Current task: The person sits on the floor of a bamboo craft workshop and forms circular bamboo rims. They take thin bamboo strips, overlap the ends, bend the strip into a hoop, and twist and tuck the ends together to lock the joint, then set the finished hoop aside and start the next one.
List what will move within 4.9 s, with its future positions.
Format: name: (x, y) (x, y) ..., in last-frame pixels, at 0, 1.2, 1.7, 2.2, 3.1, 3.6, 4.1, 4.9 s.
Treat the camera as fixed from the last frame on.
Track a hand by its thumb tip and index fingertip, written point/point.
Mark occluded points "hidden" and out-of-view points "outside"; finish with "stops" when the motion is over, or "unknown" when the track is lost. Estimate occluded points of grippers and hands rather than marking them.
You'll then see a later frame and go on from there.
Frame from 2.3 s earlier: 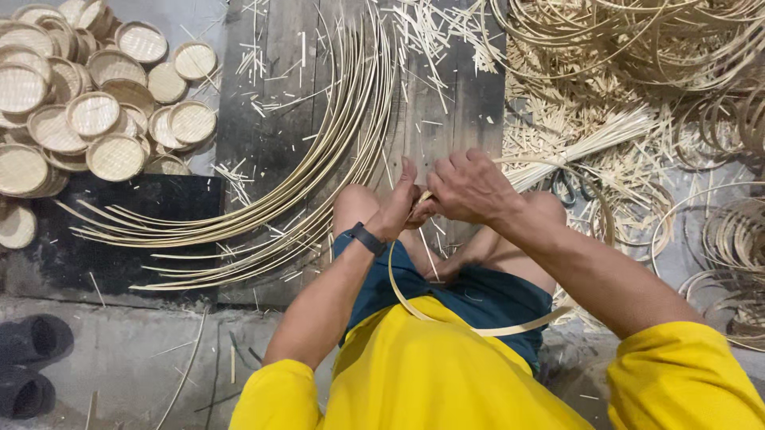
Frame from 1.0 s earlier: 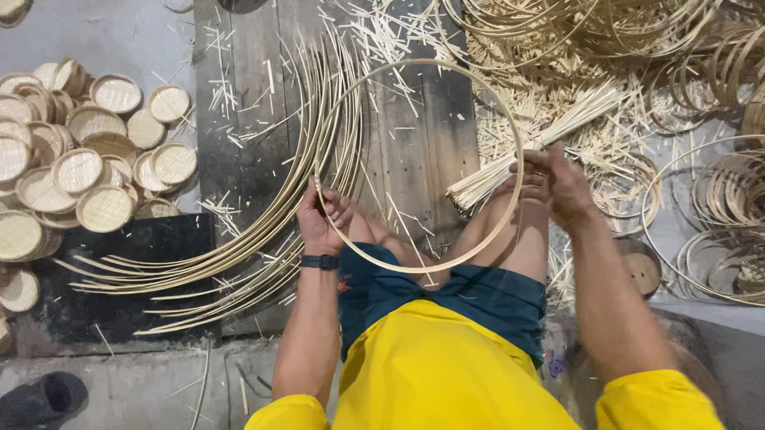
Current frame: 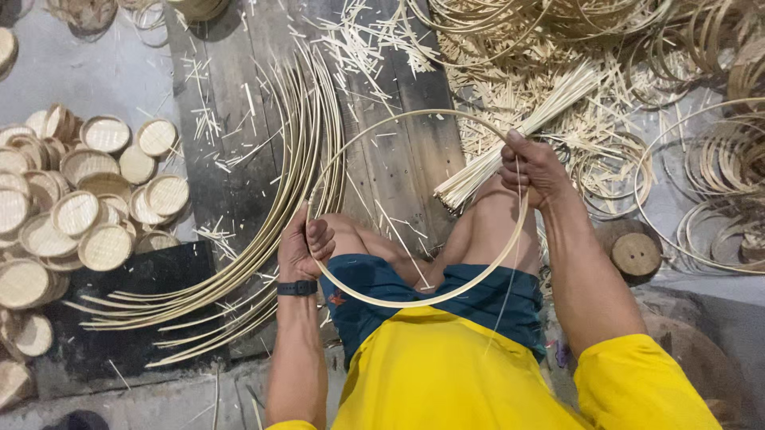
bamboo hoop: (417, 208) (430, 191) (431, 178) (487, 154) hidden hidden hidden hidden
flat bamboo rim strip: hidden hidden hidden hidden hidden (236, 278) (455, 258) (411, 243)
left hand: (300, 198)/(308, 228) (317, 180)/(336, 185) (315, 161)/(323, 188) (325, 185)/(342, 184) (299, 227)/(292, 226) (319, 263)/(324, 252) (195, 243)/(144, 261) (118, 217)/(127, 204)
right hand: (506, 128)/(505, 154) (535, 154)/(507, 161) (549, 158)/(522, 170) (597, 167)/(582, 162) (486, 224)/(490, 222) (554, 153)/(530, 150) (745, 144)/(746, 132) (714, 83)/(707, 85)

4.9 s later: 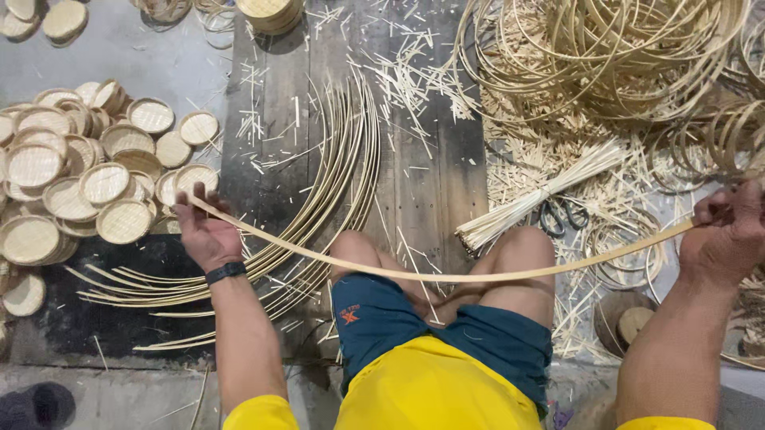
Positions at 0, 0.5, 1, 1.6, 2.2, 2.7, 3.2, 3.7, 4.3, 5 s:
flat bamboo rim strip: (448, 278) (433, 292) (427, 277) (437, 278) (451, 285) (467, 284) (465, 271) (380, 190) (385, 205) (419, 187)
thin bamboo binding strip: (417, 272) (417, 272) (417, 272) (417, 272) (417, 272) (417, 272) (417, 272) (417, 272) (435, 270) (418, 253)
left hand: (172, 198)/(182, 188) (314, 199)/(327, 203) (434, 231)/(431, 248) (443, 253)/(443, 262) (453, 272)/(450, 279) (453, 278)/(445, 292) (439, 269)/(433, 282) (316, 230)/(329, 236) (344, 245)/(356, 249) (386, 250)/(398, 253)
right hand: (748, 186)/(741, 187) (544, 188)/(533, 179) (479, 248)/(441, 245) (476, 260)/(477, 245) (481, 275)/(479, 263) (469, 287)/(469, 268) (472, 274)/(479, 257) (422, 294)/(425, 290) (426, 288)/(427, 284) (438, 266)/(440, 261)

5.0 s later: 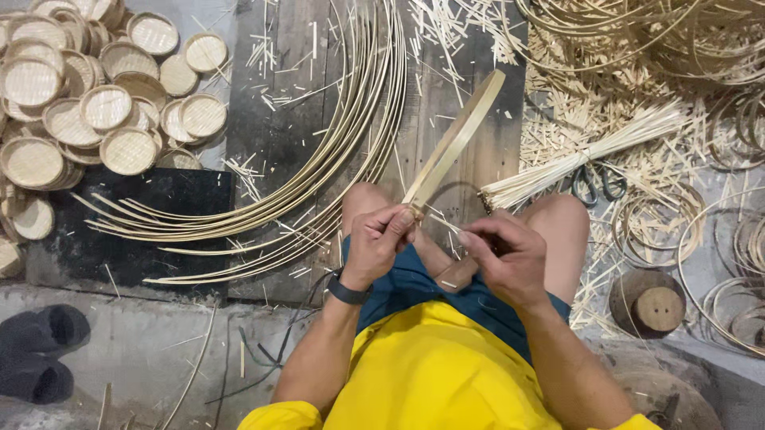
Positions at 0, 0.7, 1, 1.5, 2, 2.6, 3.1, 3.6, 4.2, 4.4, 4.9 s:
flat bamboo rim strip: (452, 143) (444, 146) (454, 157) (460, 171) (456, 194) (528, 236) (471, 185) (557, 232) (481, 157) (554, 222) (468, 167)
thin bamboo binding strip: (445, 222) (418, 213) (418, 216) (434, 217) (438, 233) (477, 260) (501, 279) (494, 256) (522, 256) (499, 259) hidden
left hand: (407, 214)/(419, 218) (406, 217)/(418, 210) (410, 217)/(420, 220) (434, 224)/(443, 220) (441, 229)/(445, 233) (472, 275)/(483, 280) (447, 234)/(460, 230) (478, 266)/(485, 268) (449, 218)/(455, 215) (466, 259)/(473, 263) (447, 231)/(460, 221)
right hand: (464, 237)/(467, 232) (440, 225)/(443, 225) (441, 223)/(443, 220) (452, 210)/(460, 200) (437, 215)/(440, 214) (453, 198)/(449, 211) (471, 250)/(466, 233) (445, 200)/(445, 207) (485, 269)/(477, 259) (476, 215)/(476, 212) (467, 248)/(463, 230)

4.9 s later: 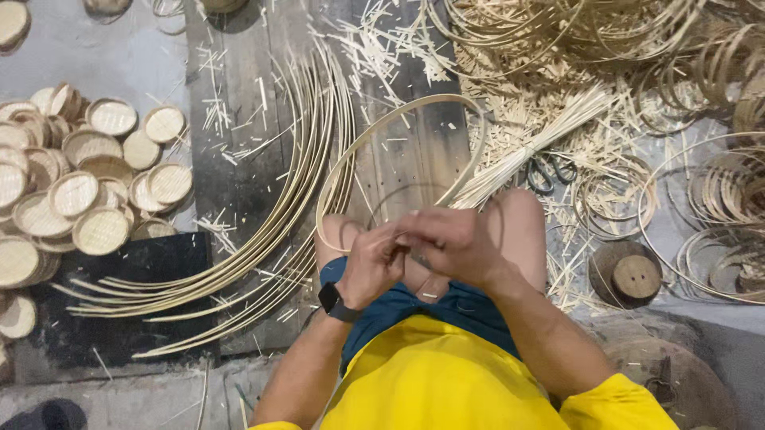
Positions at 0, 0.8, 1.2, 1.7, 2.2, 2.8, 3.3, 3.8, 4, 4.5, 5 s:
flat bamboo rim strip: (402, 173) (379, 149) (421, 305) (409, 291) (298, 264) (308, 249) (305, 243) (303, 237) (304, 236) (302, 232) (309, 233)
thin bamboo binding strip: hidden hidden (358, 226) (374, 227) (404, 219) (409, 223) (407, 232) (406, 229) (406, 228) (405, 226) (413, 229)
left hand: (399, 237)/(408, 225) (335, 247)/(317, 233) (360, 231)/(360, 228) (371, 216)/(371, 215) (395, 204)/(401, 197) (403, 195)/(409, 201) (401, 198)/(406, 204) (402, 201)/(406, 197) (402, 200)/(407, 199) (397, 197)/(399, 201) (408, 208)/(415, 214)
right hand: (416, 247)/(408, 231) (319, 225)/(310, 225) (361, 217)/(361, 215) (385, 212)/(380, 203) (407, 211)/(407, 208) (410, 215)/(418, 215) (408, 221)/(415, 219) (410, 228)/(416, 227) (410, 233)/(417, 232) (410, 232)/(421, 234) (413, 239)/(424, 234)

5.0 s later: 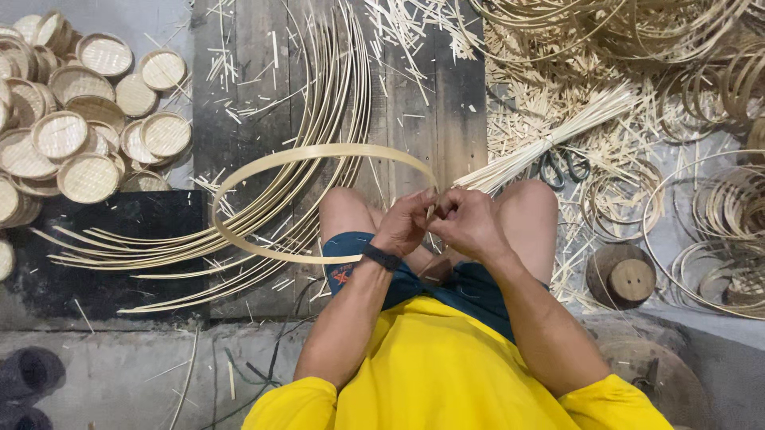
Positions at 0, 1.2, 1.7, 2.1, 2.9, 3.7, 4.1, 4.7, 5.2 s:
flat bamboo rim strip: (324, 203) (442, 138) (512, 205) (497, 228) (482, 235) (509, 244) (508, 255) (458, 197) (463, 167)
thin bamboo binding strip: (433, 210) (435, 180) (412, 180) (414, 197) (403, 209) hidden hidden hidden hidden
left hand: (430, 188)/(437, 195) (379, 167)/(422, 182) (400, 179)/(402, 189) (406, 188)/(404, 196) (400, 191)/(399, 203) (422, 175)/(433, 195) (406, 154)/(424, 207) (354, 166)/(360, 185) (341, 154)/(352, 174)
right hand: (432, 221)/(444, 217) (458, 185)/(459, 180) (428, 164)/(424, 162) (425, 180)/(422, 178) (411, 197)/(408, 193) (436, 205)/(446, 168) (421, 208)/(449, 186) (555, 133)/(534, 149) (589, 155)/(544, 157)

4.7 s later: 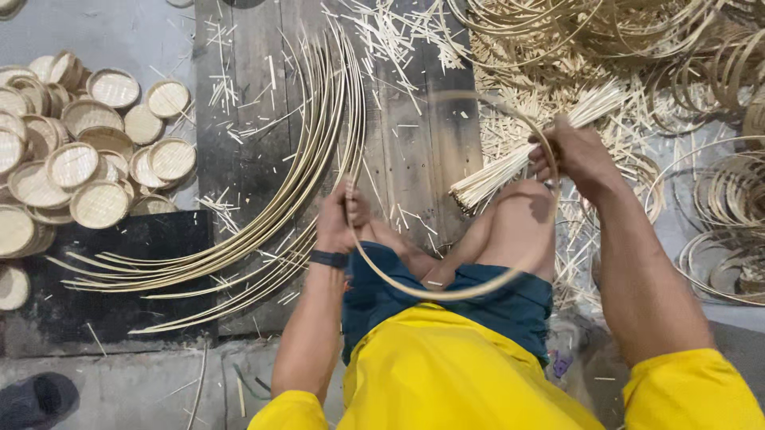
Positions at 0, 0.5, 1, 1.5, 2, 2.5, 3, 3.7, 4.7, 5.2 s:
flat bamboo rim strip: (452, 195) (453, 164) (457, 187) (466, 146) (463, 148) hidden hidden hidden hidden hidden
flat bamboo rim strip: hidden hidden hidden hidden hidden hidden hidden (251, 250) (414, 238) (476, 247)
left hand: (349, 171)/(356, 189) (335, 160)/(347, 178) (347, 139)/(350, 163) (342, 163)/(370, 175) (352, 164)/(374, 179) (323, 206)/(319, 207) (316, 220)/(314, 217) (334, 250)/(335, 242) (217, 249)/(173, 265) (123, 214)/(140, 199)
right hand: (540, 125)/(523, 143) (575, 144)/(532, 150) (582, 158)/(541, 170) (590, 173)/(555, 176) (553, 185)/(547, 178) (751, 158)/(714, 163) (511, 230)/(515, 233) (602, 159)/(563, 155) outside outside

